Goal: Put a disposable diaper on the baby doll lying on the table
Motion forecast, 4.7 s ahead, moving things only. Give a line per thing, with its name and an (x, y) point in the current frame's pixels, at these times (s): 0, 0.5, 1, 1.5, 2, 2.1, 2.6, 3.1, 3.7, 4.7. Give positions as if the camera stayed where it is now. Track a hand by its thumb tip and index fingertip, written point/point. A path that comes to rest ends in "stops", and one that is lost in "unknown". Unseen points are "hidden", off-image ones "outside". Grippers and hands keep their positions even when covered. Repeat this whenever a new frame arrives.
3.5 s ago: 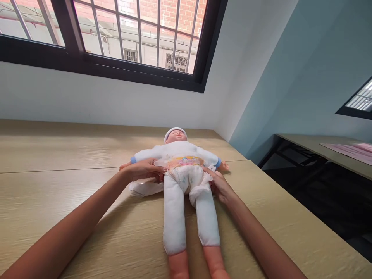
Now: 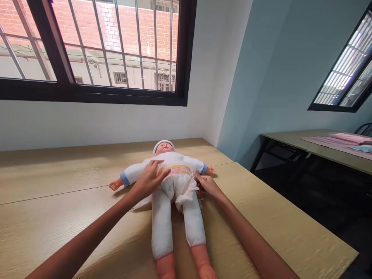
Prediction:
white disposable diaper with colorful waistband: (179, 181) (174, 179) (175, 178) (173, 180) (173, 181) (172, 180) (162, 175) (161, 179) (166, 182) (163, 179)
left hand: (169, 170)/(167, 164) (160, 182)/(157, 183) (156, 181)/(161, 179) (156, 181)/(158, 177) (152, 184)/(154, 179) (151, 184)/(151, 180) (196, 194)/(201, 182) (198, 191)/(195, 192) (203, 195)/(196, 187) (187, 172)/(189, 175)
right hand: (194, 170)/(198, 185) (192, 171)/(192, 170) (194, 170)/(198, 170) (192, 174)/(196, 171) (191, 176)/(194, 174) (191, 176)/(194, 174) (193, 182)/(194, 177) (195, 197)/(197, 197) (199, 181)/(202, 181) (206, 180)/(207, 186)

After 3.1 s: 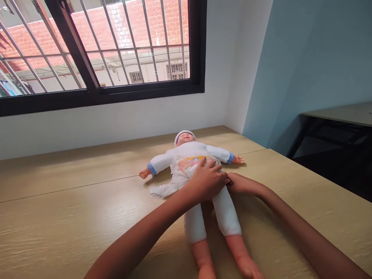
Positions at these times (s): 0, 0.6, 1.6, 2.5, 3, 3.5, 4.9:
white disposable diaper with colorful waistband: (185, 170) (191, 173) (187, 170) (185, 167) (186, 168) (194, 171) (192, 171)
left hand: (228, 181)/(224, 183) (233, 186)/(224, 178) (213, 162)/(215, 165) (222, 164)/(223, 164) (216, 165)/(215, 165) (229, 200)/(226, 181) (232, 185)/(224, 178)
right hand: (223, 188)/(226, 188) (227, 172)/(231, 171) (236, 171)/(237, 177) (233, 160)/(233, 165) (232, 159)/(235, 165) (230, 159)/(231, 164) (229, 153)/(229, 159)

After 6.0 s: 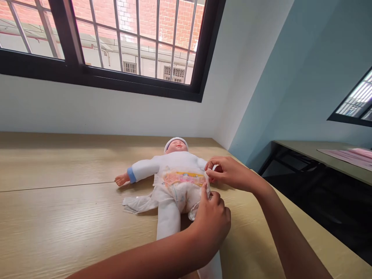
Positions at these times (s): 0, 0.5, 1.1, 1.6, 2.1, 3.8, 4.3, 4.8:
white disposable diaper with colorful waistband: (183, 187) (183, 188) (183, 190) (182, 188) (182, 189) (181, 205) (186, 208) (186, 208)
left hand: (224, 217)/(220, 214) (224, 221)/(220, 220) (219, 216)/(217, 208) (220, 215)/(218, 208) (220, 218)/(217, 213) (148, 190)/(151, 181) (143, 186)/(152, 175) (138, 187)/(155, 175)
right hand: (209, 175)/(209, 179) (200, 180)/(203, 184) (204, 171)/(200, 170) (203, 181)/(196, 179) (208, 182)/(199, 180) unknown

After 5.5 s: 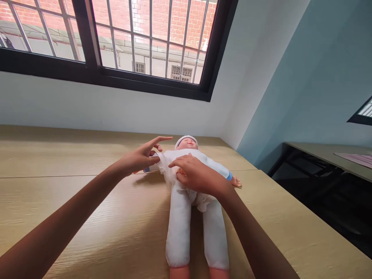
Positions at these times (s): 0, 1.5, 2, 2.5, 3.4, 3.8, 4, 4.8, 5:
white disposable diaper with colorful waistband: (195, 195) (196, 189) (199, 189) (199, 189) (203, 185) stops
left hand: (159, 161)/(170, 141) (190, 183)/(188, 173) (191, 185)/(192, 176) (192, 187)/(194, 175) (188, 188)/(197, 181) (190, 190)/(200, 182) stops
right hand: (180, 174)/(167, 173) (198, 171)/(204, 178) (201, 173)/(207, 185) (202, 179)/(206, 188) (213, 171)/(222, 175) (217, 177)/(224, 179) (210, 181)/(221, 181) (212, 181)/(218, 181) (203, 175)/(208, 179)

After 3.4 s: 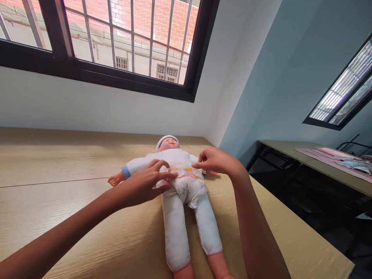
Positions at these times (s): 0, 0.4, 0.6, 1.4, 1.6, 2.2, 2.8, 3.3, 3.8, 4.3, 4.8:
left hand: (171, 186)/(180, 180) (173, 189)/(182, 180) (172, 191)/(182, 180) (170, 193)/(181, 179) (171, 191)/(180, 180) (169, 192)/(179, 181) (169, 193)/(182, 177) (169, 192)/(180, 177) (170, 188)/(179, 179) (170, 178)/(176, 177) (177, 175)/(175, 176)
right hand: (195, 169)/(203, 172) (199, 175)/(205, 176) (193, 178)/(202, 178) (194, 178)/(200, 177) (186, 173)/(190, 177) (186, 174)/(190, 177) (188, 173)/(183, 175) (184, 175)/(185, 175) (185, 172)/(183, 170) (197, 157)/(196, 158) (185, 166)/(187, 173)

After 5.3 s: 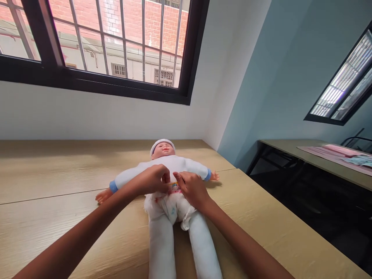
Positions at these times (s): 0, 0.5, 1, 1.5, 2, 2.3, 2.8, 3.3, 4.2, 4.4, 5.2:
white disposable diaper with colorful waistband: (174, 201) (173, 198) (174, 196) (176, 195) (173, 196) (167, 196) (166, 196) (166, 198) (165, 198) stops
left hand: (169, 191)/(166, 188) (170, 190)/(166, 187) (178, 185)/(164, 185) (176, 189)/(173, 180) (170, 188)/(170, 178) (162, 187)/(163, 178) (163, 182)/(160, 182) (162, 185)/(161, 187) (165, 187)/(162, 187) (171, 190)/(169, 181) (176, 188)/(167, 180)
right hand: (175, 173)/(180, 186) (175, 173)/(182, 185) (175, 169)/(187, 180) (181, 164)/(184, 181) (178, 164)/(185, 181) (178, 178)/(172, 176) (181, 187)/(175, 179) (180, 188)/(176, 188) (185, 191)/(185, 192) (187, 191)/(187, 194) (177, 188)/(179, 191)

